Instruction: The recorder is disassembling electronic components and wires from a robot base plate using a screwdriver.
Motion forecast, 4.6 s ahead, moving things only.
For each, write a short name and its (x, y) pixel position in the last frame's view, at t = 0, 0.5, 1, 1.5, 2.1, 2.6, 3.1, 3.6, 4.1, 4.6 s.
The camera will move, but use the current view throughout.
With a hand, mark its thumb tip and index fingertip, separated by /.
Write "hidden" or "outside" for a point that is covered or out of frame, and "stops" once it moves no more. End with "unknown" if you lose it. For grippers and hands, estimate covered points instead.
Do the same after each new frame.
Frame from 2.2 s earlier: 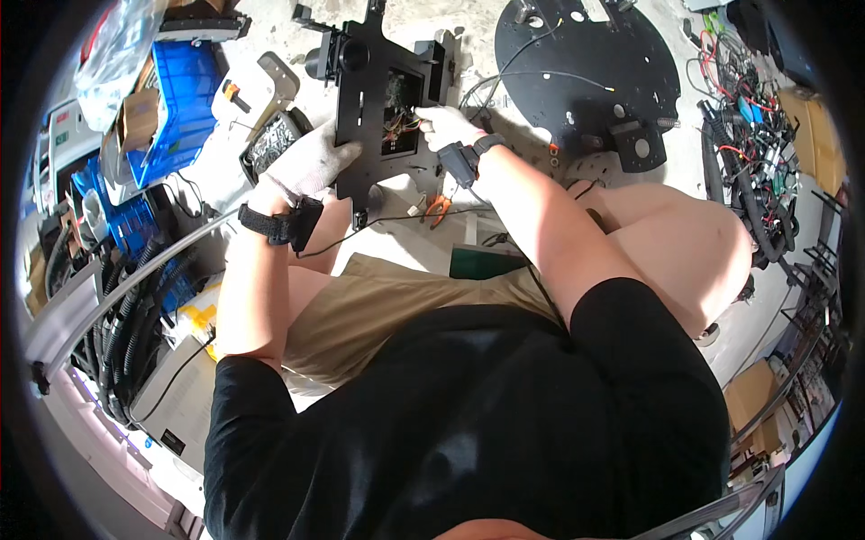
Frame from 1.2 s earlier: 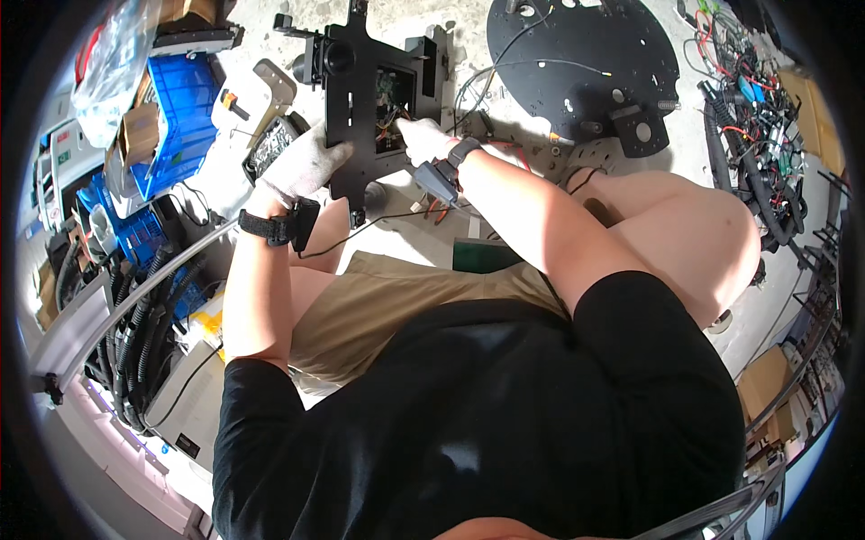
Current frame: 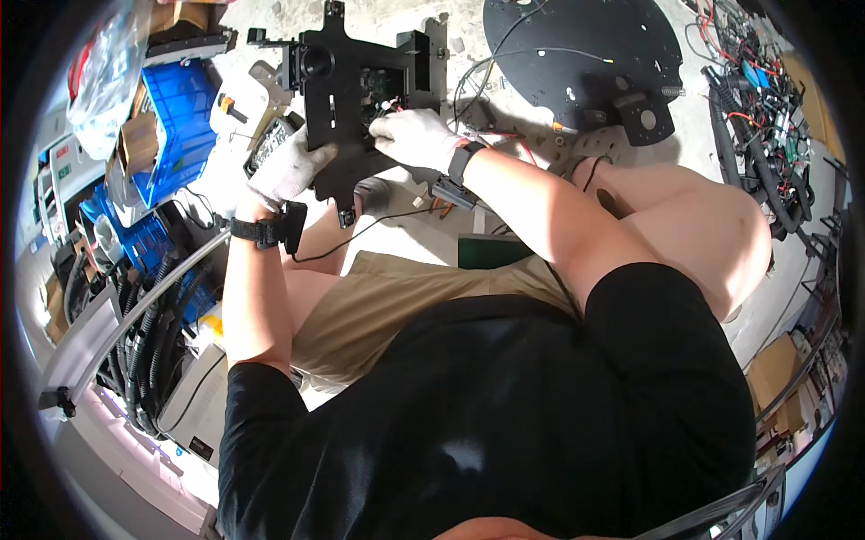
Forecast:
black metal robot chassis assembly: (357, 103) (359, 101) (358, 98) (360, 99) (365, 100) (364, 101) (363, 101) (361, 104) (365, 107) (385, 96)
left hand: (335, 149)/(330, 133) (314, 143)/(308, 126) (319, 140)/(311, 124) (334, 146)/(333, 132) (343, 148)/(339, 134) (342, 148)/(335, 132) (340, 144)/(334, 133) (340, 144)/(333, 132) (349, 144)/(347, 129) (376, 146)/(377, 121)
right hand: (381, 142)/(378, 132) (397, 121)/(398, 117) (373, 126)/(376, 122) (377, 99)/(379, 89) (394, 95)/(400, 100) (383, 108)/(384, 96) (399, 122)/(399, 103) (404, 120)/(396, 116) (419, 91)/(425, 94) (438, 86)/(439, 85)

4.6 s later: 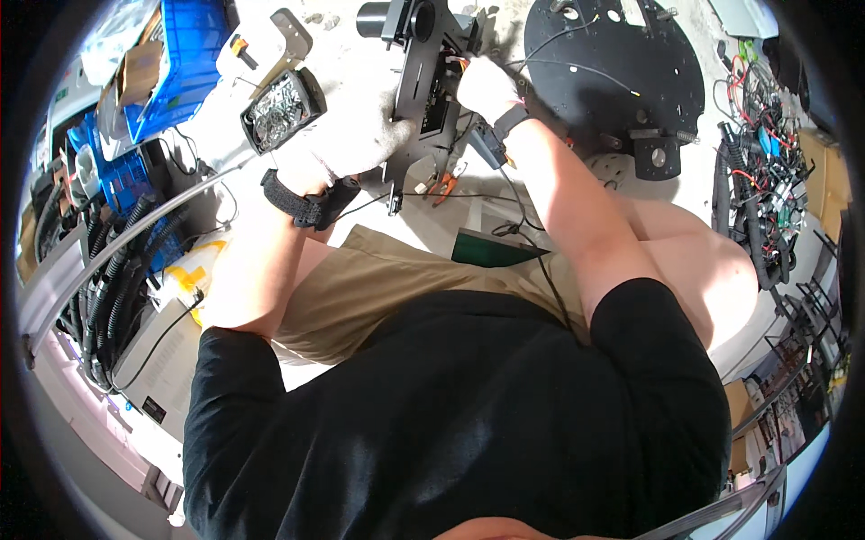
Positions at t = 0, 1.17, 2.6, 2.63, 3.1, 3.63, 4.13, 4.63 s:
black metal robot chassis assembly: (427, 74) (448, 114) (374, 109) (394, 91) (418, 111) (463, 128) (474, 125) (465, 74)
white wire harness with connectors: hidden (445, 146) (441, 145) (479, 131) (450, 115) (431, 115) (433, 140) (375, 96)
left hand: (405, 122)/(411, 97) (473, 101)/(474, 95) (452, 118)/(456, 126) (456, 102)/(461, 112) (411, 73)/(420, 83) (394, 62)/(405, 78) (394, 99)/(403, 118) (332, 84)/(353, 100)
right hand: (468, 76)/(468, 75) (568, 92)/(578, 94) (571, 109)/(569, 87) (577, 109)/(575, 89) (556, 95)/(544, 74) (559, 87)/(552, 76) (534, 59)/(544, 48) (543, 48)/(537, 42)

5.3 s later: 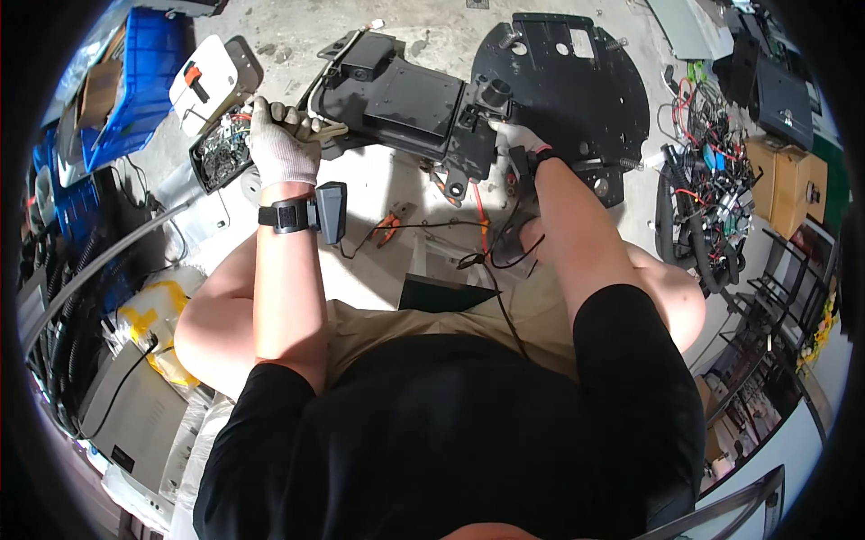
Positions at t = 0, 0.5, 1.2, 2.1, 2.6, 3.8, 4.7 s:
orange and black handled cutting pliers: (438, 185) (438, 185) hidden (453, 196) (439, 126) (419, 131) (416, 129)
white wire harness with connectors: (319, 130) (316, 131) (315, 91) (387, 139) (409, 141) stops
left hand: (257, 100)/(276, 118) (264, 100)/(284, 115) (351, 63)/(363, 89) (452, 123)/(448, 124) (436, 183)/(422, 152) (444, 182)/(427, 161) (443, 180)/(429, 161)
right hand: (488, 125)/(493, 144) (502, 162)/(514, 163) (437, 211)/(449, 193) (464, 205)/(460, 195) (462, 139)/(462, 122) (439, 129)/(436, 123) (438, 123)/(431, 114)

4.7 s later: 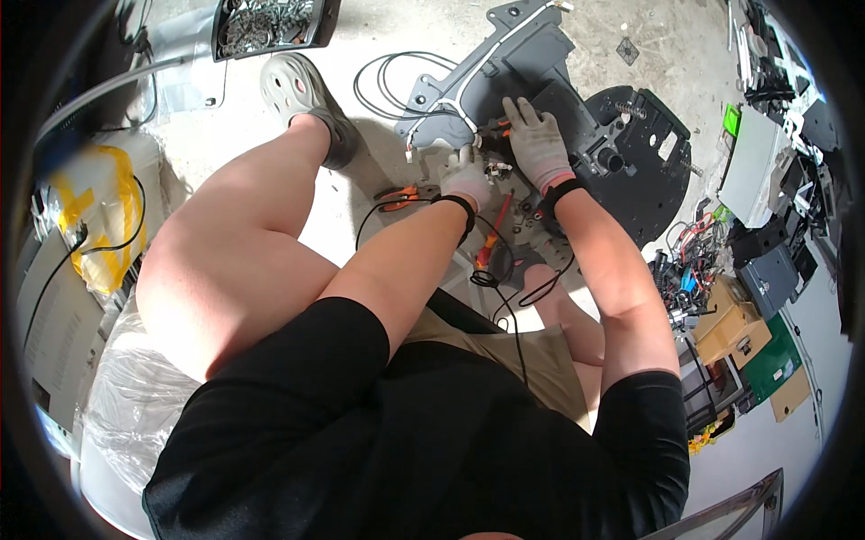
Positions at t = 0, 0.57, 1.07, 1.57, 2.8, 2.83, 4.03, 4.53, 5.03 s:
orange and black handled cutting pliers: (499, 128) (494, 140) (494, 140) (496, 132) (516, 126) (517, 123) (495, 157) (500, 148) (494, 150)
white wire harness with connectors: (473, 130) (471, 131) (472, 132) (475, 136) (477, 145) (476, 144) (478, 148) (475, 142) (473, 139)
left hand: (481, 181)/(477, 153) (485, 182)/(477, 158) (480, 183)/(476, 156) (482, 171)/(476, 160) (477, 192)/(468, 191) (475, 192)/(467, 191) (476, 209)/(475, 205) (467, 169)/(462, 170) (481, 162)/(472, 163)
right hand: (518, 132)/(515, 118) (514, 150)/(517, 128) (507, 159)/(517, 141) (513, 139)/(515, 131) (517, 147)/(524, 144) (518, 144)/(526, 141) (480, 137)/(488, 150) (502, 168)/(513, 159) (503, 165)/(506, 162)

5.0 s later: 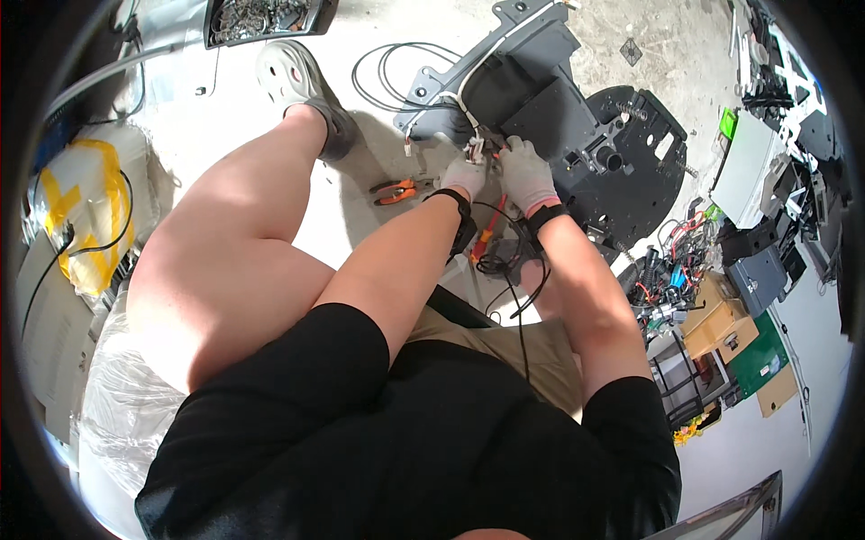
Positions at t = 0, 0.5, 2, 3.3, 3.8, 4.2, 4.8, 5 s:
orange and black handled cutting pliers: (497, 146) (497, 153) (494, 143) (508, 148) (460, 177) (466, 178) (460, 175) (472, 174)
white wire harness with connectors: (474, 132) (475, 132) (476, 136) (451, 140) (446, 135) (448, 136) (441, 138) (457, 138)
left hand: (482, 157)/(472, 156) (471, 158)/(464, 161) (469, 170)/(469, 165) (446, 166)/(436, 163) (451, 146)/(437, 145) (453, 146)/(438, 147) (436, 161)/(434, 161) (441, 156)/(438, 156)
right hand: (505, 161)/(508, 158) (497, 158)/(509, 156) (487, 150)/(502, 152) (503, 140)/(499, 146) (458, 172)/(460, 176) (465, 179)/(461, 179) (454, 186)/(451, 175) (460, 191)/(457, 183)

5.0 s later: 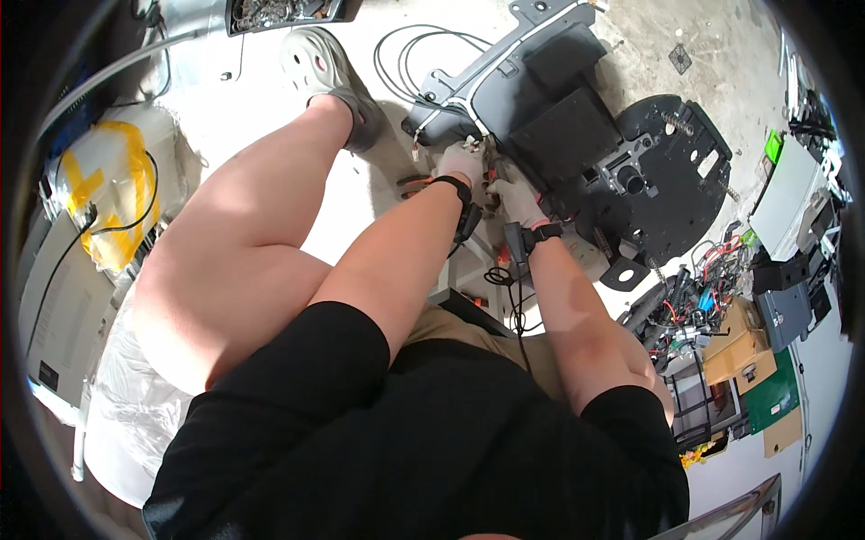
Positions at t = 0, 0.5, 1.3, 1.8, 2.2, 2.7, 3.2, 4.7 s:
orange and black handled cutting pliers: (493, 170) (493, 169) (488, 157) (499, 117) (486, 128) (482, 178) (474, 160) (480, 155)
white wire harness with connectors: (478, 131) (467, 130) (472, 131) (471, 137) (466, 148) (461, 145) (460, 140) (468, 138)
left hand: (461, 151)/(459, 150) (465, 152)/(457, 153) (468, 154)/(461, 155) (461, 160)/(458, 159) (471, 163)/(453, 157) (469, 167)/(452, 155) stops
right hand: (480, 188)/(477, 179) (497, 169)/(494, 178) (483, 173)/(485, 172) (488, 131)/(497, 133) (491, 139)/(493, 139) (482, 174)/(491, 179) (473, 169)/(485, 170) (469, 160)/(488, 166)

